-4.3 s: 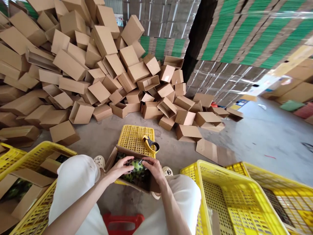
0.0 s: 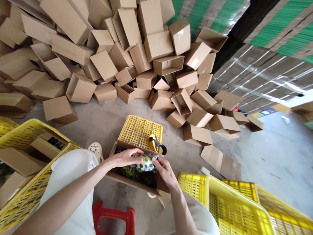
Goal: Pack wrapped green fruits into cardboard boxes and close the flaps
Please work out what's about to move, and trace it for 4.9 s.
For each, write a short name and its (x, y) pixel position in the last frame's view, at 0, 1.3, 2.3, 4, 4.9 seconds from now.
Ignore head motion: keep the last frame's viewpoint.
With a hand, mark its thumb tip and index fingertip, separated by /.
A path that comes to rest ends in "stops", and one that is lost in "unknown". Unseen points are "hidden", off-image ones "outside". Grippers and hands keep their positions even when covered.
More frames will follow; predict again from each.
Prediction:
wrapped green fruit: (146, 163) (150, 174) hidden hidden hidden
wrapped green fruit: hidden (132, 172) (138, 177) (133, 182) (141, 170)
left hand: (143, 158)/(144, 155) (128, 177)/(133, 167) (129, 164)/(132, 166) unknown
right hand: (153, 158)/(150, 163) (154, 156)/(151, 161) (148, 172)/(145, 171) (152, 182)/(150, 194) (151, 175)/(151, 166)

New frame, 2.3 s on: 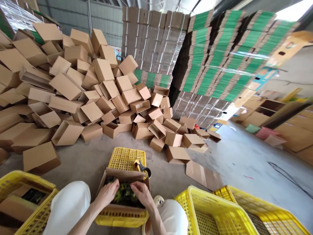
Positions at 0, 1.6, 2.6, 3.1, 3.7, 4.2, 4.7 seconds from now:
wrapped green fruit: (124, 193) (120, 191) (127, 185) (130, 185) (128, 187) (130, 188) hidden
wrapped green fruit: hidden hidden (110, 181) (108, 181) (112, 190) (114, 192) (117, 190)
right hand: (131, 183)/(130, 186) (133, 186)/(135, 200) (134, 186)/(135, 182) (138, 186)/(137, 183) (134, 189)/(135, 182) (121, 195)/(120, 189) (126, 189)/(125, 191)

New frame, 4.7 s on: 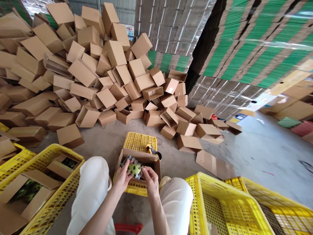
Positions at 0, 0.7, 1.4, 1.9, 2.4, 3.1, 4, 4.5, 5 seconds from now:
wrapped green fruit: (134, 168) (141, 170) (143, 174) (140, 168) (141, 168) (142, 172) (142, 172) (144, 168) (144, 165)
left hand: (129, 160)/(131, 160) (129, 165)/(129, 161) (139, 182)/(138, 165) (138, 168)/(134, 167) (132, 164)/(134, 160) (136, 169)/(140, 164) (137, 163)/(138, 166) (142, 163)/(139, 164) (138, 162)/(138, 161)
right hand: (143, 168)/(141, 170) (148, 176)/(145, 170) (153, 168)/(152, 164) (146, 170)/(147, 164) (150, 167)/(151, 166) (150, 177)/(148, 174) (152, 179)/(148, 175) (150, 177)/(157, 167) (150, 167)/(144, 170)

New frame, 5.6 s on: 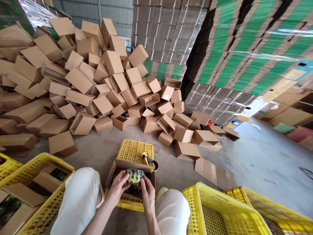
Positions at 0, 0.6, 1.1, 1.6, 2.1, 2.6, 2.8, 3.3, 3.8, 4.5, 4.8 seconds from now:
wrapped green fruit: (134, 177) (127, 184) hidden hidden hidden hidden hidden hidden hidden hidden hidden
wrapped green fruit: hidden (139, 184) (139, 184) (139, 184) (140, 183) (138, 180) (136, 174) (134, 183) (132, 182) (134, 185) (136, 185)
left hand: (129, 173)/(129, 173) (125, 175)/(127, 174) (135, 185)/(137, 179) (135, 188)/(136, 187) (138, 184)/(138, 189) (134, 175)/(134, 178) (131, 173)/(131, 173) (130, 173)/(130, 177) (127, 171)/(126, 179) (130, 175)/(127, 182) (131, 173)/(129, 180)
right hand: (142, 179)/(140, 175) (146, 181)/(144, 178) (148, 184)/(146, 181) (148, 183)/(145, 181) (147, 186)/(144, 184) (147, 185)/(145, 182) (141, 184)/(143, 177) (141, 185)/(138, 183) (144, 186)/(146, 176) (142, 185)/(140, 196) (145, 185)/(140, 189)

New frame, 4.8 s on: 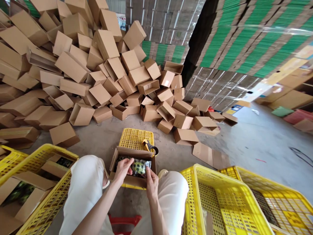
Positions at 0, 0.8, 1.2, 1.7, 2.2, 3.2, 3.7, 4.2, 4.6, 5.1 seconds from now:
wrapped green fruit: hidden (129, 166) (130, 167) (133, 165) (137, 170) (142, 166) (138, 163) (141, 166) stops
wrapped green fruit: hidden hidden hidden hidden hidden (125, 166) (126, 169) (132, 170) (136, 170) (129, 168)
left hand: (134, 158)/(133, 164) (124, 163)/(127, 157) (127, 160)/(129, 163) (122, 157)/(124, 158) (135, 167)/(135, 163) (118, 169)/(123, 155) (123, 166)/(125, 167) (129, 159)/(130, 163) (134, 178)/(136, 164) (125, 159)/(126, 167)
right hand: (147, 167)/(142, 172) (149, 167)/(147, 164) (147, 167)/(145, 165) (144, 169)/(143, 162) (146, 167)/(147, 162) (147, 168)/(151, 164) (146, 166)/(150, 159) (140, 167)/(138, 166) (144, 166)/(142, 169) (150, 165)/(145, 165)

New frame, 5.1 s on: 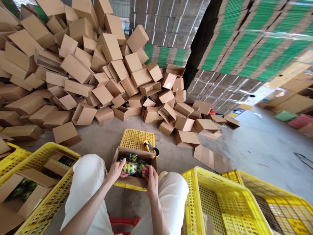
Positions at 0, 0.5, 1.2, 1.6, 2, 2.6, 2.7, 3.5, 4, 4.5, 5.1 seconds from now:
wrapped green fruit: (141, 167) (141, 167) (141, 167) (145, 169) (149, 169) (154, 173) (154, 173) (154, 172) (164, 171) (175, 164) (170, 178)
left hand: (126, 159)/(127, 167) (129, 159)/(128, 154) (137, 163)/(140, 163) (141, 173)/(143, 162) (142, 167)/(143, 163) (140, 159)/(142, 162) (140, 158)/(141, 162) (140, 157)/(140, 160) (140, 165)/(143, 163) (140, 163)/(141, 165) (130, 154)/(129, 154)
right hand: (151, 165)/(146, 166) (156, 167)/(150, 165) (159, 169)/(154, 167) (160, 170)/(154, 168) (152, 171)/(155, 163) (152, 159)/(153, 165) (153, 161)/(153, 164) (155, 159)/(154, 163) (156, 161)/(154, 163) (159, 157)/(156, 160) (155, 159)/(153, 158)

